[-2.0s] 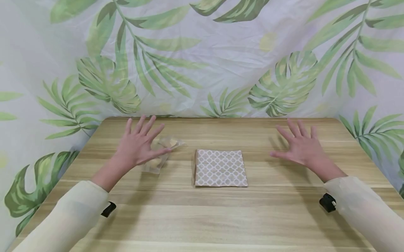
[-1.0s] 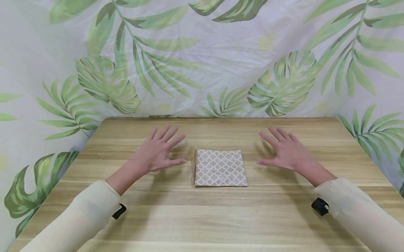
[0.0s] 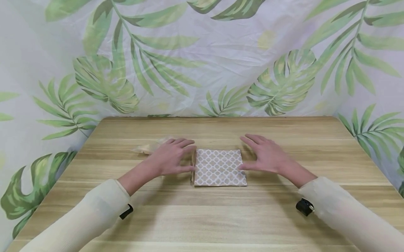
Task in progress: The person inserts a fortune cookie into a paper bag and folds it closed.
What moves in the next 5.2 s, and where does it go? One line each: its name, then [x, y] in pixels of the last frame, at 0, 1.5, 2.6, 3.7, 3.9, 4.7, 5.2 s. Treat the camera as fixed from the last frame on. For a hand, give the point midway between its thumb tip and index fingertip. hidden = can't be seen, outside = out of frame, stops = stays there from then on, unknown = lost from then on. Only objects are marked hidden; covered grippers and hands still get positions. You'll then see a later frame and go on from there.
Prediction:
left hand: [190, 157] [188, 164] [186, 168] [190, 160] [191, 161] [190, 159] [190, 157]
right hand: [232, 151] [212, 166] stops

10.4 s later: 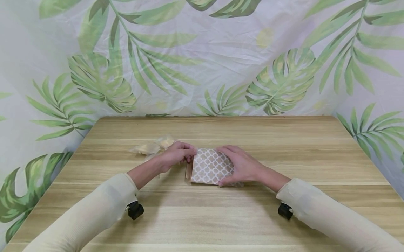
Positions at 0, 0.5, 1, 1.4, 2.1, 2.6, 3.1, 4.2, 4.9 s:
left hand: [189, 153] [189, 156] [187, 162] [187, 168] [186, 166] [186, 166] [187, 165] [186, 164] [188, 160]

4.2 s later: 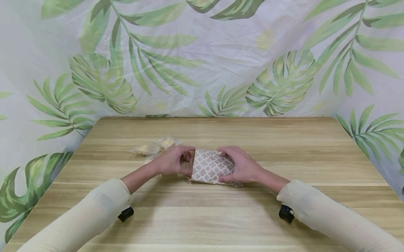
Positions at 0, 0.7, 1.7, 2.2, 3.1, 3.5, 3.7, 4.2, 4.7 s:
left hand: [187, 164] [188, 161] [187, 161] [178, 152] [154, 138] [149, 144] [147, 146] stops

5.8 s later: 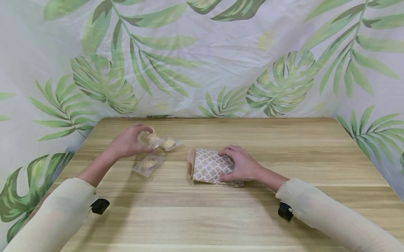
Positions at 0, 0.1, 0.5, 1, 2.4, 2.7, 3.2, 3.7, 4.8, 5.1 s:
wrapped fortune cookie: [150, 139] [150, 139] [156, 139] [162, 142] [181, 158] [181, 159] [183, 161] stops
left hand: [148, 141] [149, 141] [155, 141] [159, 142] [176, 159] [175, 160] [177, 162] [182, 160] stops

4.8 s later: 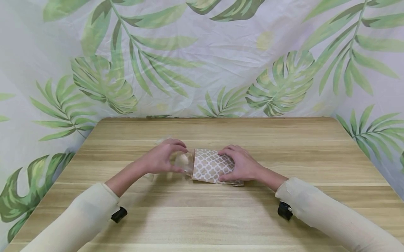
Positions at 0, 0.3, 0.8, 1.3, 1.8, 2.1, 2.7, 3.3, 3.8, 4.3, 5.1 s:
wrapped fortune cookie: [183, 160] [186, 161] [186, 160] [184, 160] [185, 160] [185, 160] [188, 157] [189, 156] [188, 158] [188, 159] [190, 154]
left hand: [179, 161] [182, 160] [182, 161] [180, 160] [182, 161] [182, 162] [184, 159] [186, 158] [185, 160] [185, 160] [187, 155]

